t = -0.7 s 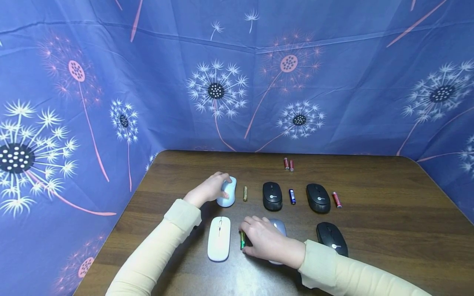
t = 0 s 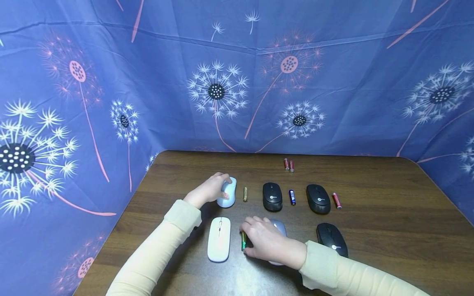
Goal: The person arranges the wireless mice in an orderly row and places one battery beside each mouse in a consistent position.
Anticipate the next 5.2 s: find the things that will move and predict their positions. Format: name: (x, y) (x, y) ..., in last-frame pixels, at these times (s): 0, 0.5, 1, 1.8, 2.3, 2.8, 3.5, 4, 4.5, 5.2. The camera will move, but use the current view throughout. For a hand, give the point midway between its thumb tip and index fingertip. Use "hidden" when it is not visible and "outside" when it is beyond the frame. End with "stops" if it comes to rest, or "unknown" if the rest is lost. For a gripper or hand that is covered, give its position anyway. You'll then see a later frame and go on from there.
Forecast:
right hand: (246, 245) (245, 244) (248, 238) (269, 200) (280, 180) (288, 166) (292, 159) (291, 160) (289, 164) (291, 164)

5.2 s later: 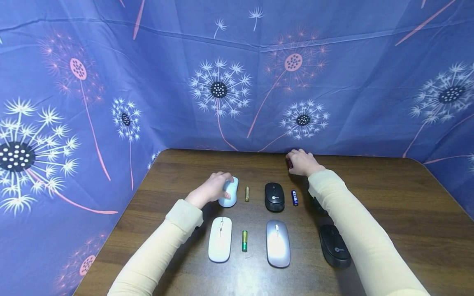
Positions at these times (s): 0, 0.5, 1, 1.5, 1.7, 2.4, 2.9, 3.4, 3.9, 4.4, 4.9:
red battery: (289, 163) (289, 162) (290, 162) (292, 161) (293, 160) (299, 160) (306, 159) (310, 168) (311, 184) (314, 201) (314, 219)
right hand: (294, 164) (294, 165) (295, 164) (297, 162) (298, 161) (303, 162) (311, 162) (314, 171) (316, 186) (319, 203) (317, 222)

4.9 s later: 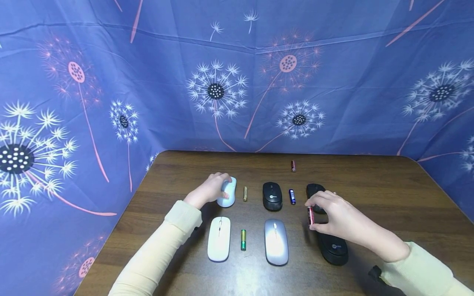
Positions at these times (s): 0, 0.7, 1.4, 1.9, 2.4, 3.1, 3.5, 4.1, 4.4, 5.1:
red battery: (310, 216) (303, 234) (301, 238) stops
right hand: (314, 220) (307, 237) (305, 241) (304, 242) (304, 242) (304, 240) (307, 226) (311, 191) (309, 180) (306, 166)

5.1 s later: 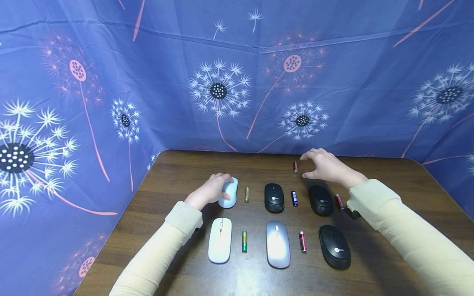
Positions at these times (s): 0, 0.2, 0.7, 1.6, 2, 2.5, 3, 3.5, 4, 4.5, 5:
red battery: (295, 167) (295, 167) (295, 167) (296, 167) (296, 167) (296, 168) (299, 168) (308, 164) (320, 165) (335, 173) (350, 188)
right hand: (309, 168) (308, 167) (307, 167) (300, 166) (301, 169) (301, 172) (304, 171) (312, 165) (325, 167) (340, 176) (356, 191)

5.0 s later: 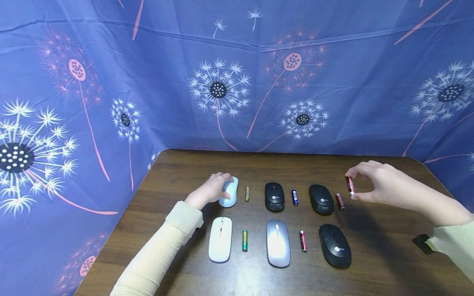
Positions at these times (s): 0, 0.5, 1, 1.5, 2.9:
red battery: (350, 187) (367, 209) (370, 226) (362, 236) (357, 240)
right hand: (357, 190) (375, 214) (378, 229) (368, 239) (363, 243)

